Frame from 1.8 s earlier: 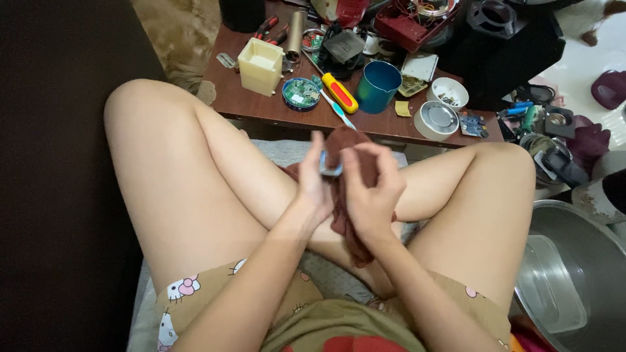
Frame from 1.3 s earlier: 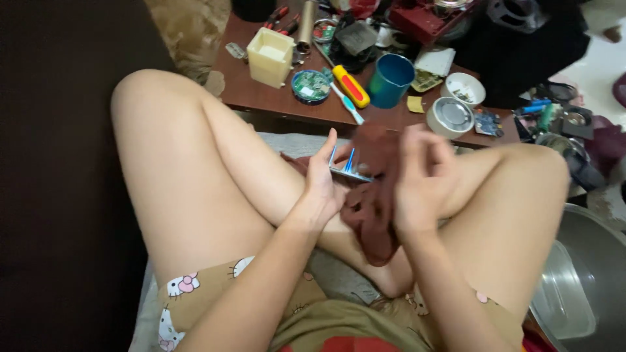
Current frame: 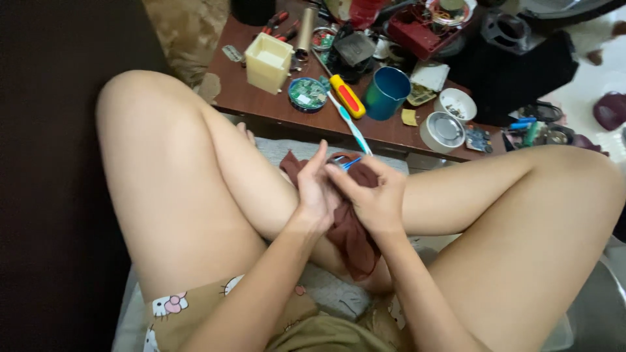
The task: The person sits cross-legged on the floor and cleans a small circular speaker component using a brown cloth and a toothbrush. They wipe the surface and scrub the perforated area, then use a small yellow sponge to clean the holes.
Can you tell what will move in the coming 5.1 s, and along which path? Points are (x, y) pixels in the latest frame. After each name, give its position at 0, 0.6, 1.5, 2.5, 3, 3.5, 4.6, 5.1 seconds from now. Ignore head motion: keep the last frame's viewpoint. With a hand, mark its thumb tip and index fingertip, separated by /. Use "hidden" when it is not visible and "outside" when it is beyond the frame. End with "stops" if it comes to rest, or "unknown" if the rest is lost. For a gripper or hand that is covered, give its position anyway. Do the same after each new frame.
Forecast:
round blue and silver perforated speaker grille: (339, 167) (343, 154) (352, 178) (336, 188) (344, 186) (339, 176) (352, 200) (361, 195)
brown cloth: (350, 217) (350, 221) (363, 230) (362, 223) (365, 223) (371, 216) (375, 237) (382, 231)
left hand: (321, 142)/(354, 151) (353, 154)/(357, 155) (354, 157)/(374, 164) (326, 148)/(351, 145) (339, 150)/(361, 147) (319, 145)/(354, 162) (335, 151)/(377, 185) (352, 157)/(380, 180)
right hand: (332, 172)/(340, 164) (343, 173)/(356, 151) (349, 204)/(363, 184) (343, 187)/(345, 165) (357, 182)/(359, 169) (376, 172)/(380, 162) (359, 175)/(363, 173) (407, 159)/(383, 171)

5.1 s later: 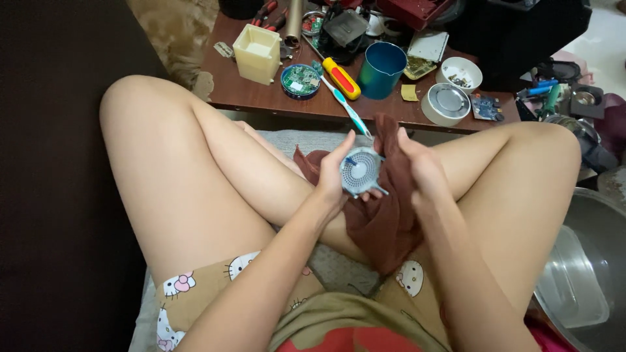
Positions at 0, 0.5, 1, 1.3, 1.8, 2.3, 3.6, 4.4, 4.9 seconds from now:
round blue and silver perforated speaker grille: (360, 170) (332, 153) (347, 158) (357, 142) (352, 144) (353, 144) (330, 144) (338, 156) (338, 156)
brown cloth: (383, 203) (374, 200) (373, 206) (372, 206) (373, 208) (373, 210) (373, 197) (369, 210) (370, 210)
left hand: (347, 132)/(378, 153) (304, 128)/(336, 129) (331, 127)/(362, 130) (325, 125)/(365, 128) (327, 129)/(358, 131) (334, 130)/(363, 131) (310, 130)/(333, 130) (326, 131)/(348, 135) (316, 130)/(352, 142)
right hand: (403, 129)/(380, 144) (370, 150)/(361, 136) (363, 160)/(357, 150) (370, 147)/(364, 150) (364, 152)/(355, 161) (353, 158)/(352, 156) (394, 139)/(398, 133) (350, 173)/(345, 152) (369, 176)/(356, 165)

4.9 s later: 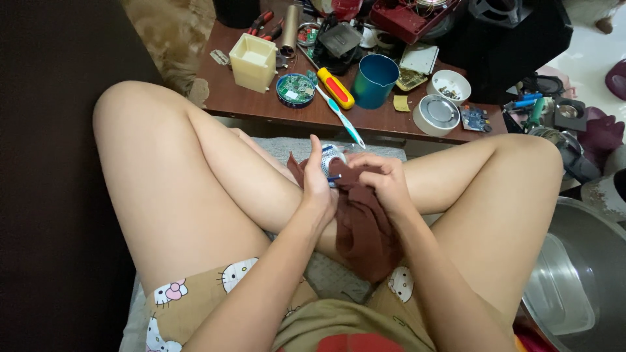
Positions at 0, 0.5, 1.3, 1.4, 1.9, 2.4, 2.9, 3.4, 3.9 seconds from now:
round blue and silver perforated speaker grille: (333, 162) (332, 160) (363, 171) (362, 176) (377, 164) (360, 154) (324, 155) (313, 166) (333, 170)
brown cloth: (364, 215) (372, 198) (373, 211) (370, 213) (371, 212) (360, 207) (366, 214) stops
small yellow sponge piece: (401, 103) (401, 103) (401, 103) (401, 103) (401, 103) (401, 103) (401, 103) (398, 98) (376, 145)
left hand: (311, 136)/(346, 149) (303, 142)/(330, 149) (344, 141)/(349, 145) (343, 140)/(352, 146) (352, 155)/(358, 160) (331, 140)/(345, 140) (303, 138)/(330, 138) (281, 137)/(327, 137) (314, 149)/(337, 140)
right hand: (362, 181)/(350, 171) (389, 141)/(378, 127) (393, 138)/(373, 143) (394, 137)/(373, 143) (418, 135)/(383, 139) (397, 143)/(388, 137) (391, 127)/(399, 118) (390, 121)/(398, 105) (375, 149)/(378, 140)

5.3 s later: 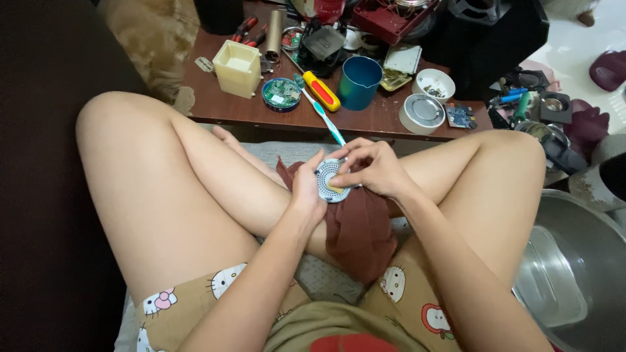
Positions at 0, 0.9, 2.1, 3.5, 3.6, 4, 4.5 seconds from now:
round blue and silver perforated speaker grille: (333, 181) (337, 181) (336, 180) (352, 153) (354, 153) (323, 147) (338, 152)
small yellow sponge piece: (335, 186) (341, 172) (337, 176) (352, 150) (356, 150) (372, 142) (365, 141)
left hand: (320, 150)/(345, 150) (326, 155)/(343, 151) (323, 153)/(338, 153) (349, 161)/(352, 154) (352, 164)/(354, 157) (312, 145)/(314, 132) (334, 152)/(333, 133)
right hand: (336, 185)/(340, 175) (347, 169)/(355, 164) (343, 171)/(350, 168) (360, 147)/(368, 148) (363, 146)/(371, 148) (379, 140)/(381, 144) (373, 140)/(372, 137)

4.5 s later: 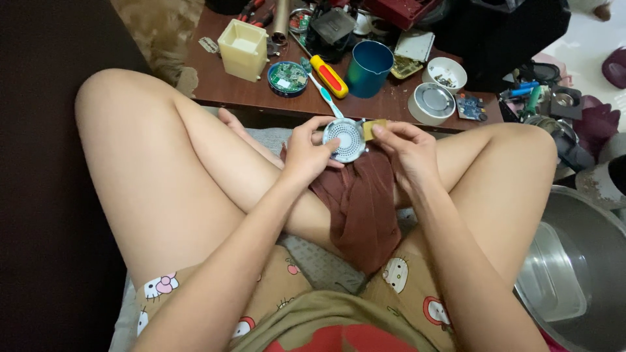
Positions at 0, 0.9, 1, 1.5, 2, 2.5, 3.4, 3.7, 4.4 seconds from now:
round blue and silver perforated speaker grille: (344, 140) (348, 146) (349, 146) (351, 147) (338, 130) (345, 144) (345, 146) (345, 147) (352, 157)
small yellow sponge piece: (373, 129) (358, 145) (353, 149) (355, 150) (360, 140) (352, 146) (358, 142) (349, 151) (371, 140)
left hand: (340, 140)/(339, 120) (343, 146)/(344, 123) (344, 145)/(344, 122) (346, 146)/(347, 121) (331, 127)/(332, 114) (341, 134)/(342, 122) (341, 135)/(342, 123) (341, 135)/(341, 123) (353, 146)/(357, 126)
right hand: (381, 128)/(380, 125) (367, 145)/(371, 141) (362, 149)/(368, 143) (364, 149)/(368, 147) (366, 141)/(371, 136) (359, 145)/(362, 140) (368, 142)/(372, 138) (361, 153)/(364, 147) (376, 145)/(378, 140)

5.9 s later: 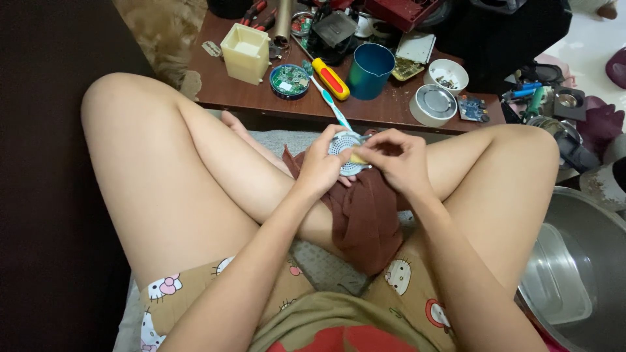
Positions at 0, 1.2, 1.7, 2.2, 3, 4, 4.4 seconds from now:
round blue and silver perforated speaker grille: (349, 154) (351, 153) (351, 154) (350, 149) (358, 142) (357, 149) (363, 153)
small yellow sponge piece: (358, 157) (363, 151) (362, 152) (384, 130) (370, 140) (364, 149) (361, 153)
left hand: (351, 150)/(352, 134) (350, 147)/(354, 134) (350, 147)/(354, 135) (346, 141)/(345, 132) (347, 137)/(355, 137) (346, 138)/(355, 138) (352, 143)/(360, 140)
right hand: (362, 151)/(366, 147) (367, 146)/(374, 145) (367, 148)/(375, 146) (394, 130)/(395, 130) (378, 137)/(384, 135) (370, 146)/(377, 143) (363, 151)/(380, 129)

